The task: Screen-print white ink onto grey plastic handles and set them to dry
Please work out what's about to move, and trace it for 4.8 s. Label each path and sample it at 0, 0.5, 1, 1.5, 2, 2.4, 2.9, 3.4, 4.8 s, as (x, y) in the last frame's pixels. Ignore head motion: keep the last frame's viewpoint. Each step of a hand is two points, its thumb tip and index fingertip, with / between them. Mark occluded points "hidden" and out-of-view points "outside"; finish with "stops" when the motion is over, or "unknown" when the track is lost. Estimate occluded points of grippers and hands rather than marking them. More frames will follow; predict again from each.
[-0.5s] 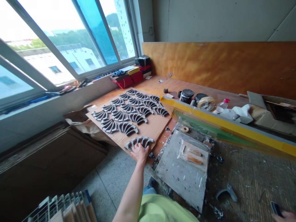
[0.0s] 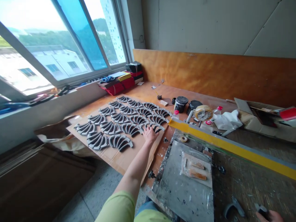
screen-printing frame with green mesh: (227, 151) (227, 151) (227, 151) (212, 165) (182, 181) (181, 179) (181, 179) (194, 167) (203, 133)
small ink-covered squeegee: (205, 133) (205, 133) (205, 133) (205, 133) (197, 148) (199, 170) (198, 171) (203, 139) (203, 139)
grey plastic handle: hidden (251, 200) (196, 168) hidden hidden hidden hidden hidden (146, 160)
grey plastic handle: outside outside outside outside outside outside outside hidden (235, 182)
left hand: (158, 133)/(153, 130) (160, 132)/(154, 128) (161, 136)/(159, 134) (162, 131)/(168, 138) (162, 166)/(159, 157) (162, 167)/(160, 159) (162, 166)/(160, 159) (162, 142)/(167, 144) (154, 144)/(152, 147)

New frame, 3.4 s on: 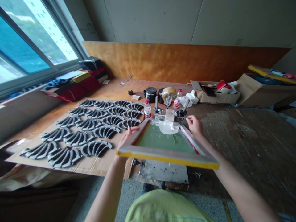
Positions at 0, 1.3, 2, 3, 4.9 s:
screen-printing frame with green mesh: (166, 141) (171, 114) (162, 152) (161, 154) (175, 113)
small ink-covered squeegee: (169, 117) (169, 117) (169, 117) (169, 137) hidden
grey plastic handle: hidden (193, 139) hidden hidden (117, 155)
left hand: (132, 129)/(139, 130) (131, 136)/(131, 140) (134, 137)/(139, 139) (142, 151)/(141, 147) (123, 153)/(121, 161)
right hand: (184, 121)/(184, 119) (194, 143)/(192, 134) (183, 136)/(179, 132) (173, 138)/(170, 140) (196, 156)/(197, 156)

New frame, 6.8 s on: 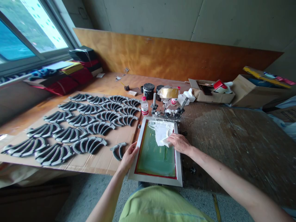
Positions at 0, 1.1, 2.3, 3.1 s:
screen-printing frame with green mesh: (157, 151) (168, 123) (178, 110) (178, 110)
small ink-covered squeegee: (168, 141) (169, 111) hidden hidden
grey plastic handle: (121, 149) (121, 149) (121, 149) (126, 139)
grey plastic handle: (115, 152) (115, 152) (115, 152) (121, 141)
grey plastic handle: hidden (168, 139) hidden (115, 144)
left hand: (138, 147)/(138, 143) (129, 113)/(136, 118) unknown
right hand: (173, 141)/(169, 143) (181, 129)/(180, 128) (161, 158)/(156, 156) (168, 162)/(164, 159)

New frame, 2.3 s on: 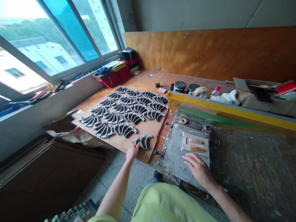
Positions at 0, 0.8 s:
grey plastic handle: (148, 141) (153, 132)
grey plastic handle: (142, 142) (148, 133)
right hand: (187, 161)/(182, 157) (196, 168)/(191, 164)

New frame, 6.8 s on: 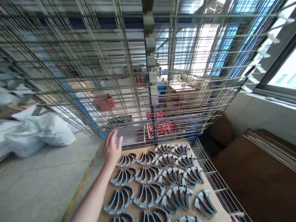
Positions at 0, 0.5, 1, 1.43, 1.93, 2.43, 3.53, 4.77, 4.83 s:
hinged wire drying rack shelf: (155, 108) (160, 117) (171, 207) (169, 213) (164, 214) (162, 212) (160, 212) (156, 157) (156, 157)
left hand: (120, 140)/(116, 132) (132, 111)/(126, 112) outside outside outside outside outside unknown

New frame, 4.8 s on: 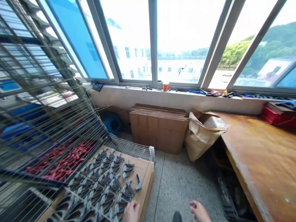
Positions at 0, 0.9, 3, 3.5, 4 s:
bare taped cardboard sheet: (158, 131) (158, 121) outside outside outside
right hand: (191, 209)/(189, 205) (176, 121)/(176, 119) outside outside unknown

